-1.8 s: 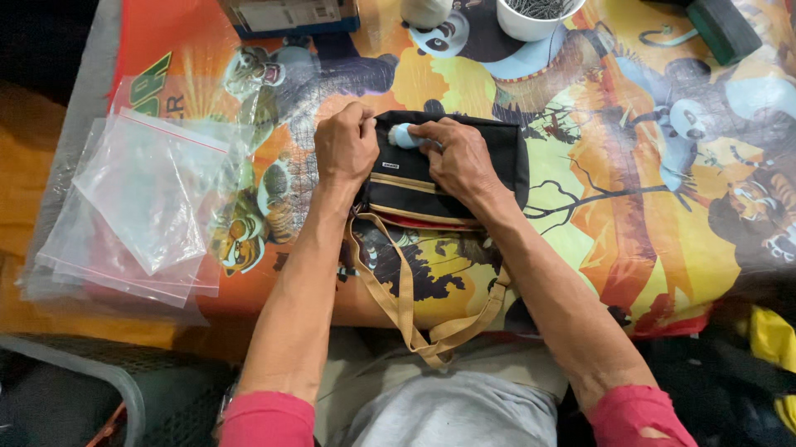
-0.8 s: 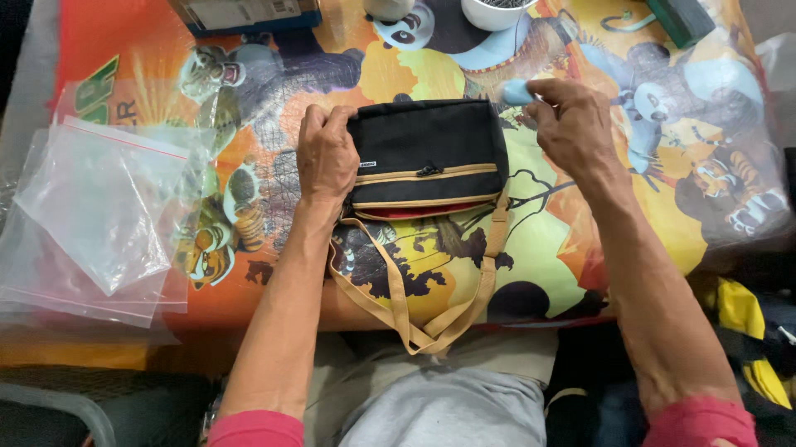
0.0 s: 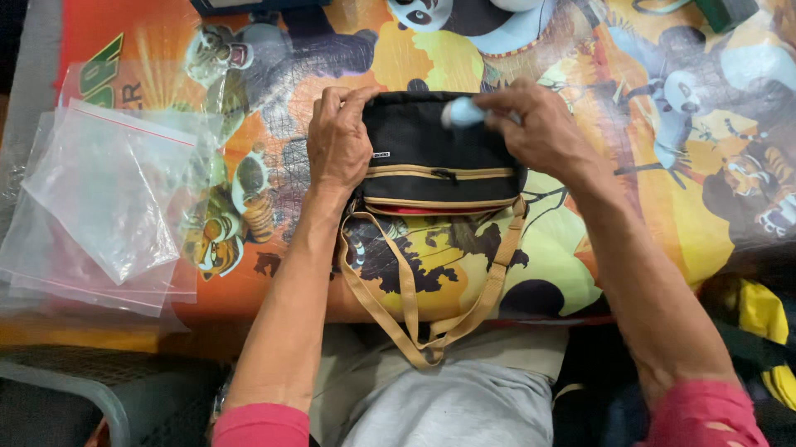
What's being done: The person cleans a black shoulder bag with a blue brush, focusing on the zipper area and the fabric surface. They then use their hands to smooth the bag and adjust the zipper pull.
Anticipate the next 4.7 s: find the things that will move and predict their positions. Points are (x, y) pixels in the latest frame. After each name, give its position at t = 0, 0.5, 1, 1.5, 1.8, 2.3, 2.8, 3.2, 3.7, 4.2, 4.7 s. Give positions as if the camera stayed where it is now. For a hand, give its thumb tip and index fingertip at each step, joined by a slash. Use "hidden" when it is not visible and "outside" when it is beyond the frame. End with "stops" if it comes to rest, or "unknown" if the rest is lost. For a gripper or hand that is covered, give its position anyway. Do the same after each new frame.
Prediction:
light blue brush: (475, 113) (444, 156) (404, 139) (392, 117) (431, 181) (398, 181) (563, 150) (370, 101) (560, 91) (568, 150) (550, 126)
left hand: (353, 117)/(379, 93) (357, 117)/(382, 102) (354, 116)/(379, 98) (357, 115)/(378, 97) (365, 123)/(380, 102) (371, 128)/(382, 99) (378, 128)/(363, 83) (384, 130)/(350, 79) (361, 123)/(375, 110) (497, 149)/(502, 94) (494, 116)/(503, 106)
right hand: (487, 126)/(474, 107) (459, 156)/(441, 153) (418, 141)/(399, 127) (400, 128)/(386, 112) (445, 184)/(432, 176) (410, 187)/(394, 176) (575, 166)/(561, 151) (381, 117)/(362, 95) (571, 100)/(562, 85) (591, 146)/(568, 147) (559, 144)/(552, 123)

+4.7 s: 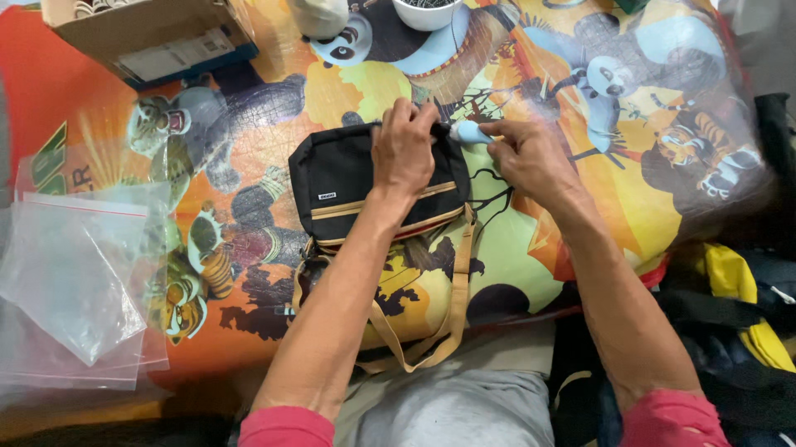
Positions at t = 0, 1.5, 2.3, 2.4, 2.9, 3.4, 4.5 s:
light blue brush: (480, 134) (360, 234) (379, 255) (348, 255) (456, 258) (397, 241) (435, 223)
left hand: (428, 133)/(432, 123) (321, 172)/(328, 160) (343, 218)/(345, 225) (340, 214)/(342, 224) (349, 217)/(350, 227) (347, 214)/(349, 223) (326, 266)/(298, 232)
right hand: (491, 150)/(481, 131) (380, 242)/(358, 227) (398, 273)/(381, 247) (365, 271)/(350, 250) (473, 284)/(459, 261) (413, 262)/(403, 239) (460, 244)/(445, 220)

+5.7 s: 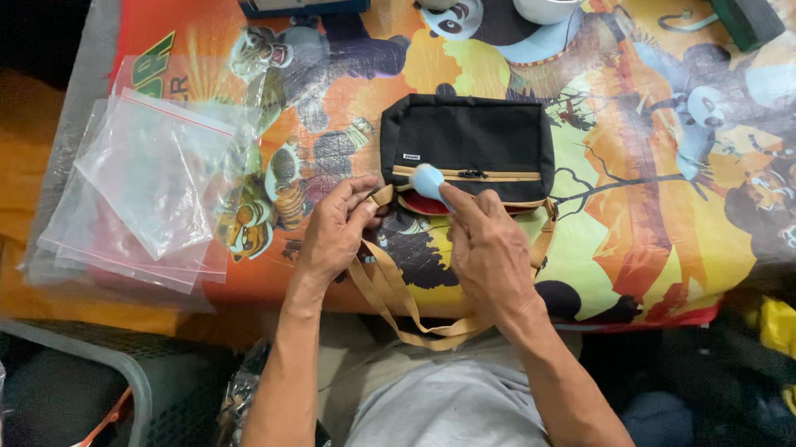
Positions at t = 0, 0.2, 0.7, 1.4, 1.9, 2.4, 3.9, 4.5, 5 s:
light blue brush: (437, 189) (438, 197) (417, 209) (426, 191) (444, 191) (417, 200) (652, 182) stops
left hand: (373, 204)/(379, 181) (371, 203)/(379, 200) (389, 201)/(377, 183) (401, 208)/(358, 176) (403, 207)/(368, 180) (391, 202)/(369, 184) (509, 215)/(524, 189) (518, 181)/(509, 179) (537, 195)/(526, 193)
right hand: (458, 215)/(445, 191) (457, 219)/(444, 195) (432, 232)/(419, 203) (444, 188)/(431, 181) (462, 200)/(450, 190) (435, 212)/(423, 199) (602, 208)/(625, 202) (515, 207)/(531, 196) (545, 173)/(557, 162)

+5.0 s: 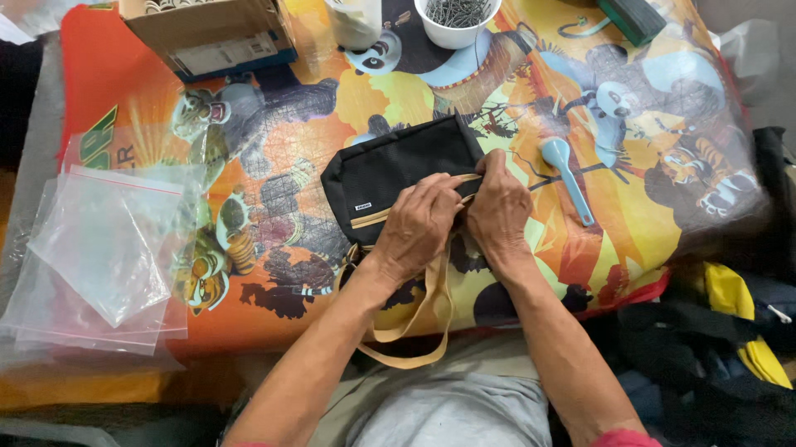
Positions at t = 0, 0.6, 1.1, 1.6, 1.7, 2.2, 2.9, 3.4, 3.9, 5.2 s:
left hand: (462, 205)/(453, 205) (443, 186)/(442, 184) (440, 209)/(436, 192) (443, 190)/(453, 190) (449, 194)/(457, 195) (439, 201)/(434, 193) (414, 211)/(424, 188) (448, 234)/(437, 217) (450, 215)/(447, 218) (475, 252)/(446, 216)
right hand: (473, 183)/(479, 171) (424, 218)/(474, 161) (445, 206)/(468, 174) (490, 192)/(476, 155) (487, 179)/(482, 165) (470, 208)/(491, 152) (477, 203)/(465, 178) (468, 199)/(455, 164) (451, 190)/(449, 156) (444, 200)/(442, 167)

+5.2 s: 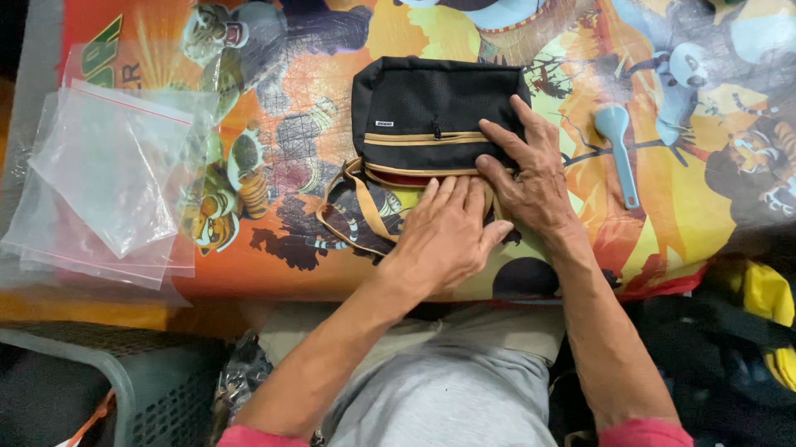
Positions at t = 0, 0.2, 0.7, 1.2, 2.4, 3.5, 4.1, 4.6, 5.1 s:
black shoulder bag with tan strap: (439, 120) (441, 122) (437, 122) (437, 117) (436, 120) (423, 121) stops
left hand: (509, 222)/(479, 179) (403, 150)/(418, 141) (360, 139)/(374, 149) (368, 143)/(374, 148) (463, 184)/(456, 174) (449, 185)/(442, 173) (452, 181)/(447, 165) (455, 174)/(447, 163) (451, 172)/(443, 165)
right hand: (480, 160)/(483, 122) (481, 147)/(505, 118) (353, 176)/(368, 171) (372, 180)/(375, 170) (491, 176)/(514, 125) (495, 162)/(520, 132) (498, 164)/(498, 102) (484, 165)/(496, 112) (500, 150)/(511, 111)

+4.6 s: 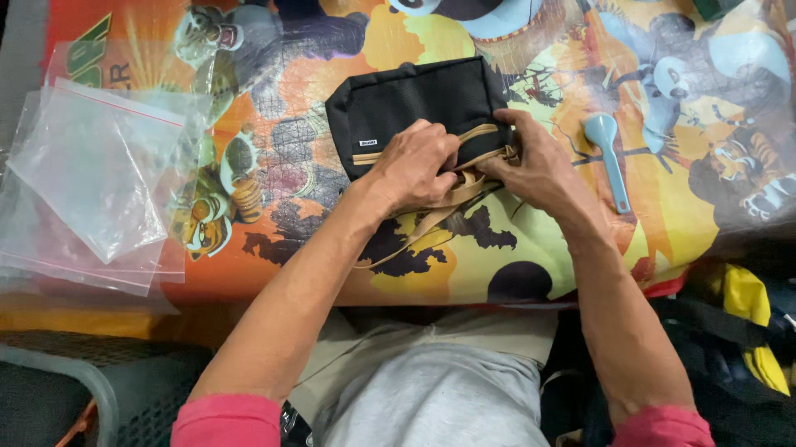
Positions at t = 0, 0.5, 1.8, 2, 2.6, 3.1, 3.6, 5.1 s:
left hand: (453, 179)/(444, 168) (449, 177)/(441, 169) (463, 139)/(455, 136) (468, 138)/(456, 141) (460, 149)/(461, 133) (468, 128)/(470, 133) (456, 151)/(476, 112) (464, 144)/(466, 130)
right hand: (482, 170)/(494, 119) (497, 156)/(509, 118) (465, 162)/(498, 115) (467, 153)/(502, 121) (490, 153)/(501, 134) (514, 140)/(507, 129) (487, 132)/(492, 133) (492, 154)/(500, 127)

